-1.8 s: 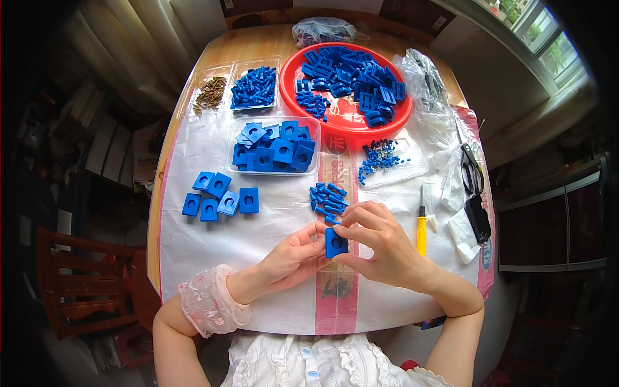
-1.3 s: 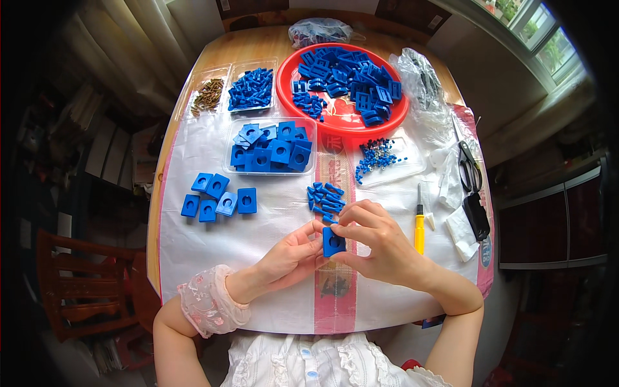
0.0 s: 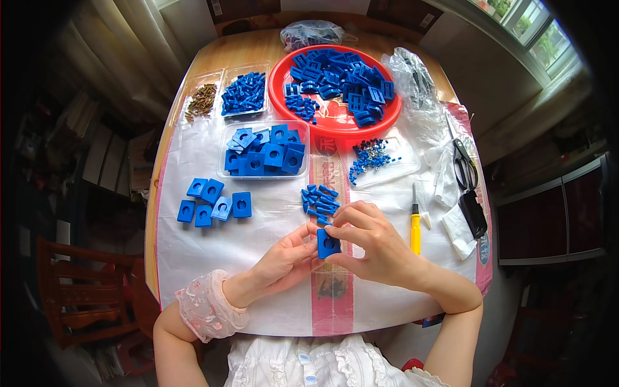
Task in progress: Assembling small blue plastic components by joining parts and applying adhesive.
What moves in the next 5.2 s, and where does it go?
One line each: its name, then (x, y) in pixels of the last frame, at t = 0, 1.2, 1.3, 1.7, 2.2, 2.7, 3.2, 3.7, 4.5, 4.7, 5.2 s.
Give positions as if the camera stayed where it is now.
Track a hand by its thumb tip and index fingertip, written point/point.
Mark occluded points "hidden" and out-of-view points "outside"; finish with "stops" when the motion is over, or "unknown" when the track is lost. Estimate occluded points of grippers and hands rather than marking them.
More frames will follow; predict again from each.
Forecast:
left hand: (319, 238)/(326, 232) (322, 246)/(323, 235) stops

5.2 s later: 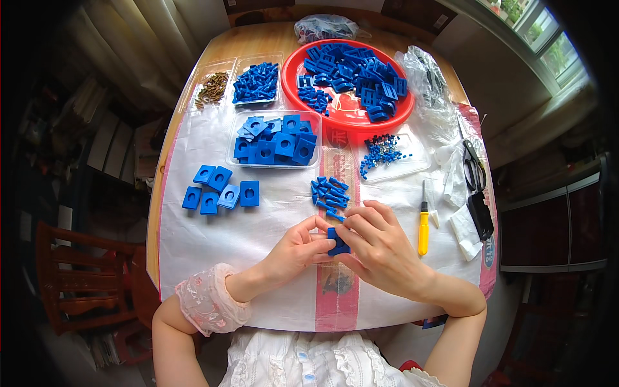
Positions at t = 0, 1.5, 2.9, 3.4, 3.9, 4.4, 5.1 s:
right hand: (345, 259)/(344, 233) (341, 258)/(349, 236) (344, 254)/(338, 226) (346, 249)/(343, 211) (343, 237)/(341, 228) (341, 241)/(338, 233) (343, 242)/(341, 236)

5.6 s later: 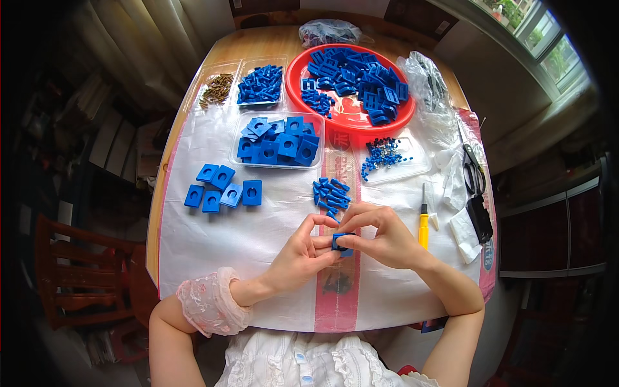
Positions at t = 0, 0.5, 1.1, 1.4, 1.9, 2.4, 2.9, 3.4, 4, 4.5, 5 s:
blue plastic plate with round hole: (342, 244) (343, 244) (341, 243) (339, 239) (339, 240) (335, 238) (334, 233) (334, 233) (335, 223) stops
right hand: (344, 243)/(341, 237) (345, 243)/(342, 239) (341, 240)/(341, 235) (341, 251)/(340, 216) (342, 254)/(346, 229) (333, 252)/(335, 221) (330, 247)/(339, 218) (332, 248)/(338, 220) (341, 226)/(337, 207) (341, 223)/(332, 215) (341, 222)/(332, 220)

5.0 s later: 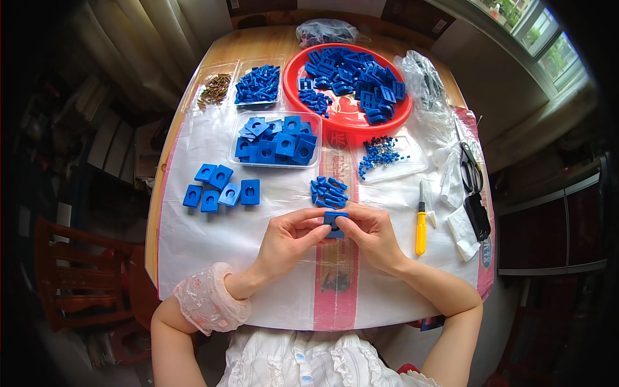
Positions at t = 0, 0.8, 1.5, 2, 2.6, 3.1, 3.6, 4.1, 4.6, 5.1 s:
blue plastic plate with round hole: (336, 224) (339, 217) (342, 214) (344, 216) (344, 216) (345, 211) (339, 216) (339, 216) (336, 218) (357, 116)
left hand: (326, 228)/(333, 210) (230, 194)/(224, 168) (164, 286)/(161, 292) (174, 290)/(166, 297) (122, 298)/(114, 297) (310, 228)/(314, 205) (335, 225)/(340, 205) (330, 211)/(341, 199) (335, 220)/(347, 207) (350, 121)/(366, 118)
right hand: (339, 221)/(330, 219) (345, 212)/(336, 213) (347, 208)/(339, 210) (348, 210)/(341, 211) (348, 210)/(341, 212) (349, 207)/(339, 207) (344, 213)/(336, 215) (345, 213)/(338, 213) (341, 214)/(333, 207) (318, 284)/(326, 281)

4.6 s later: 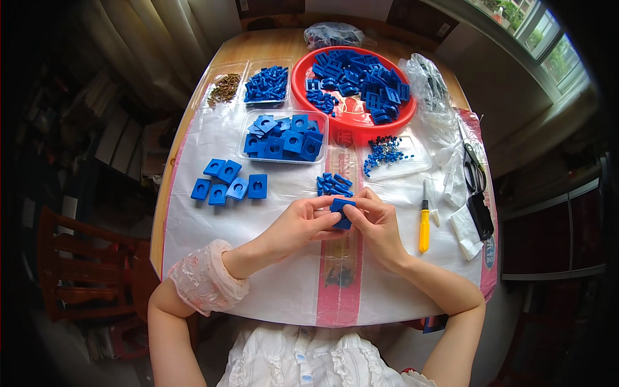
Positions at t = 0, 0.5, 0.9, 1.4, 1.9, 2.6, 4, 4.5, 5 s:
blue plastic plate with round hole: (341, 213) (362, 113) (410, 99) (417, 89) (459, 113) (316, 217) (351, 231) (352, 231) (354, 236)
left hand: (340, 214)/(352, 202) (356, 118)/(371, 115) (409, 101)/(416, 98) (418, 98)/(415, 80) (442, 120)/(447, 96) (322, 221)/(335, 213) (345, 236)/(345, 227) (344, 234)/(346, 229) (348, 240)/(348, 233)
right hand: (347, 209)/(339, 202) (322, 277)/(330, 274) (316, 289)/(322, 275) (320, 295)/(318, 282) (313, 301)/(297, 289) (367, 249)/(370, 235) (360, 231)/(357, 224) (361, 233)/(357, 226) (355, 237)/(355, 230)

